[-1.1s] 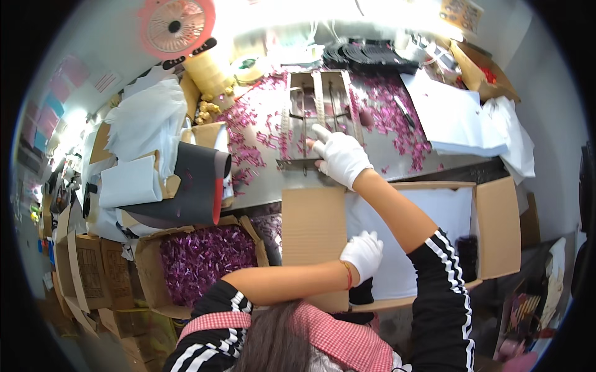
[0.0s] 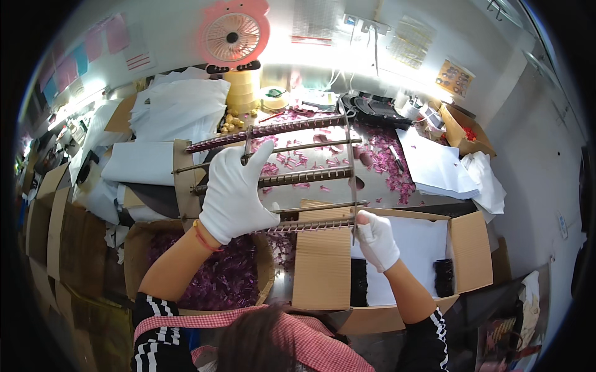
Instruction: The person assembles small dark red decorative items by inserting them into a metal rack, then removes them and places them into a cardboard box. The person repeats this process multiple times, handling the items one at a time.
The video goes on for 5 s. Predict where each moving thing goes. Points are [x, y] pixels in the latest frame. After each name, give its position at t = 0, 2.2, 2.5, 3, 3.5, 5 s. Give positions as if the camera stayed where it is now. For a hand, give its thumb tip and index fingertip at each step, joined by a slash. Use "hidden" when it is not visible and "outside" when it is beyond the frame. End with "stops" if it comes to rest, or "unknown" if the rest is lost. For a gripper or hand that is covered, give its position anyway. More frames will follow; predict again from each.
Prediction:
empty metal rack: [275, 177] [191, 247] [216, 237] [261, 212] [201, 239] [203, 243]
left hand: [271, 203]/[271, 143] [204, 261]/[196, 216] [223, 256]/[228, 208] [271, 234]/[292, 192] [212, 251]/[205, 204] [220, 251]/[208, 207]
right hand: [355, 214]/[357, 229] [511, 229]/[510, 231] [490, 193]/[489, 190] [308, 168]/[314, 158] [247, 273]/[247, 255] [214, 202]/[214, 195]

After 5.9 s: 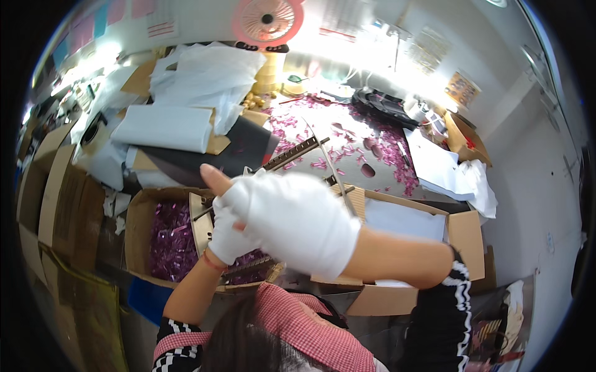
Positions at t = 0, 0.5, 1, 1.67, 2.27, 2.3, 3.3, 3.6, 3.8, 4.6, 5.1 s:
empty metal rack: [270, 200] [352, 161] [479, 24] [468, 7] hidden hidden hidden hidden hidden hidden hidden
dark red lens: [368, 170] [368, 170] [368, 170] [368, 170] [365, 171] [365, 171] [355, 165] [359, 162] hidden hidden hidden
dark red lens: [377, 152] [377, 152] [377, 152] [377, 152] [377, 152] [377, 152] [381, 152] [361, 163] hidden hidden hidden
dark red lens: [369, 143] [369, 143] [369, 143] [369, 143] [369, 143] [369, 143] [369, 143] [369, 143] [369, 145] [349, 164] hidden
dark red lens: [349, 136] [349, 136] [349, 136] [349, 136] [349, 136] [349, 136] [349, 136] [349, 136] [349, 136] [349, 136] [363, 136]
left hand: [267, 224]/[256, 177] [323, 158]/[336, 109] [273, 176]/[283, 166] [282, 208]/[290, 199] [340, 176]/[347, 170] [344, 174]/[350, 168] [344, 155]/[355, 159] [345, 151]/[361, 156] [348, 154]/[358, 161] [329, 152]/[349, 155] [326, 152]/[347, 156]
right hand: [250, 214]/[215, 178] [400, 137]/[394, 79] [514, 31]/[527, 25] [473, 33]/[492, 20] [363, 180]/[369, 174] [363, 179]/[368, 174] [384, 150]/[383, 144] [368, 159]/[368, 156] [366, 154]/[374, 150] [357, 149]/[361, 146] [363, 137]/[363, 131]

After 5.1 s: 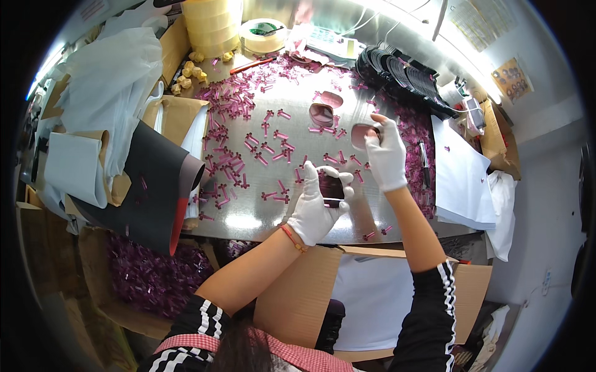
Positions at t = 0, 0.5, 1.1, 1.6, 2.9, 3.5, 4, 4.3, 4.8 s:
dark red lens: [364, 137] [321, 184] hidden hidden hidden hidden hidden hidden hidden
dark red lens: [321, 114] [321, 114] [320, 113] [316, 116] [316, 137] [328, 192] hidden hidden hidden
small stack of dark red lenses: [331, 188] [321, 185] [326, 186] [324, 183] [317, 184] [334, 194] [339, 198] [331, 185] [331, 229]
left hand: [294, 163]/[329, 174] [295, 161]/[320, 169] [302, 161]/[328, 167] [291, 159]/[328, 158] [289, 162]/[317, 167] [294, 159]/[352, 171] [336, 172]/[353, 177] [311, 166]/[338, 169] [352, 233]/[363, 211]
right hand: [367, 134]/[367, 123] [339, 149]/[341, 140] [318, 127]/[324, 111] [317, 118]/[320, 115] [334, 150]/[333, 132] [343, 195]/[333, 170] [335, 102]/[342, 92] [338, 107]/[338, 103] [351, 228]/[361, 204]

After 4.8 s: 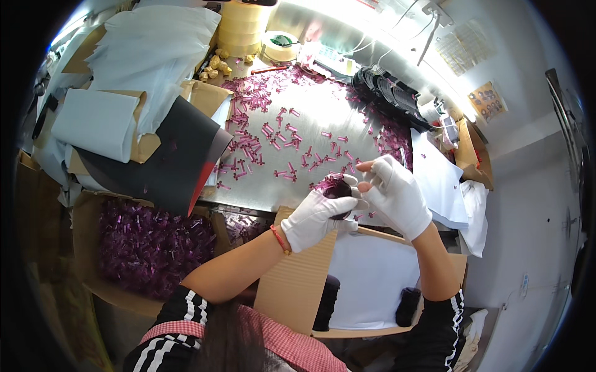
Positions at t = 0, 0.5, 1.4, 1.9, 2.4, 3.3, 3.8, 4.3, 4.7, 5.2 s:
small stack of dark red lenses: [335, 195] [299, 255] [210, 239] [197, 236] [156, 230] [185, 271] [188, 305] [154, 260] [196, 299] [343, 266]
left hand: [353, 195]/[359, 183] [316, 278]/[322, 257] [226, 255]/[229, 247] [214, 246]/[214, 233] [171, 233]/[169, 224] [205, 278]/[201, 246] [198, 314]/[204, 257] [165, 262]/[161, 246] [177, 256]/[212, 263] [326, 275]/[335, 263]
right hand: [352, 191]/[360, 175] [286, 268]/[304, 244] [192, 251]/[215, 238] [190, 237]/[210, 236] [187, 255]/[198, 238] [180, 279]/[189, 262] [176, 285]/[186, 292] [184, 282]/[171, 253] [207, 307]/[193, 297] [342, 271]/[341, 263]

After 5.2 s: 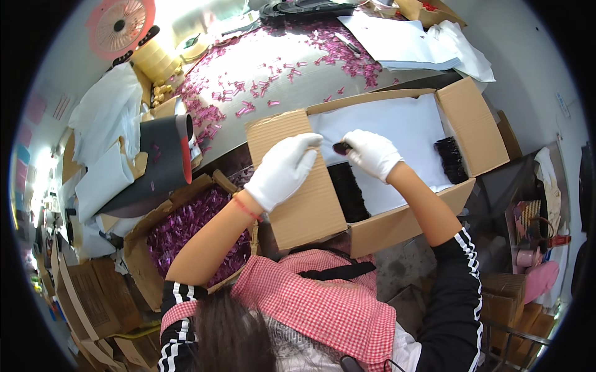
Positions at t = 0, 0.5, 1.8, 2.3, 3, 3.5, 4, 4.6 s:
metal rack loaded with dark red lenses: hidden hidden outside outside [502, 215] [305, 11] [274, 26] [261, 66]
small stack of dark red lenses: [343, 148] [336, 160] hidden hidden hidden hidden hidden hidden
left hand: [314, 154]/[317, 141] [330, 157]/[326, 159] [350, 160]/[357, 139] [426, 277]/[441, 268] [541, 212]/[539, 184] outside [246, 10]/[251, 4] [296, 117]/[287, 97]
right hand: [344, 153]/[341, 148] [337, 161]/[339, 155] outside outside [486, 262]/[488, 252] outside outside [324, 106]/[323, 103]

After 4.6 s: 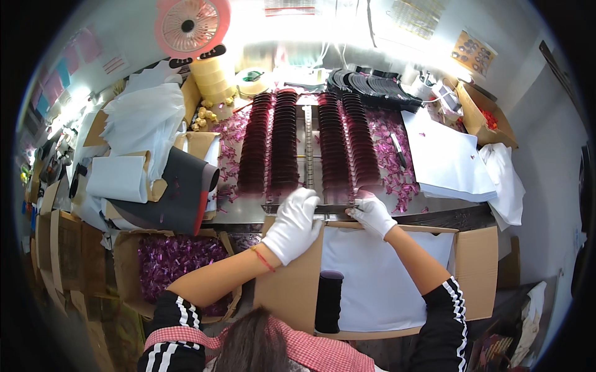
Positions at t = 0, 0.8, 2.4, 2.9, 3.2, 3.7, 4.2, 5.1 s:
row of dark red lenses: [361, 139] [354, 146] [352, 172] [351, 160] [347, 161] [343, 170] [347, 170] [349, 183]
left hand: [318, 222]/[318, 200] [301, 216]/[299, 215] [296, 220]/[305, 218] [310, 222]/[304, 212] [344, 212]/[330, 173] [345, 209]/[336, 168] [344, 199]/[333, 164] [342, 206]/[331, 160]
right hand: [350, 213]/[350, 208] [383, 143]/[371, 127] [347, 92]/[359, 83] [344, 93]/[340, 89] [336, 108]/[333, 107] [332, 122]/[331, 122] [342, 128]/[337, 128] [335, 187]/[334, 174]

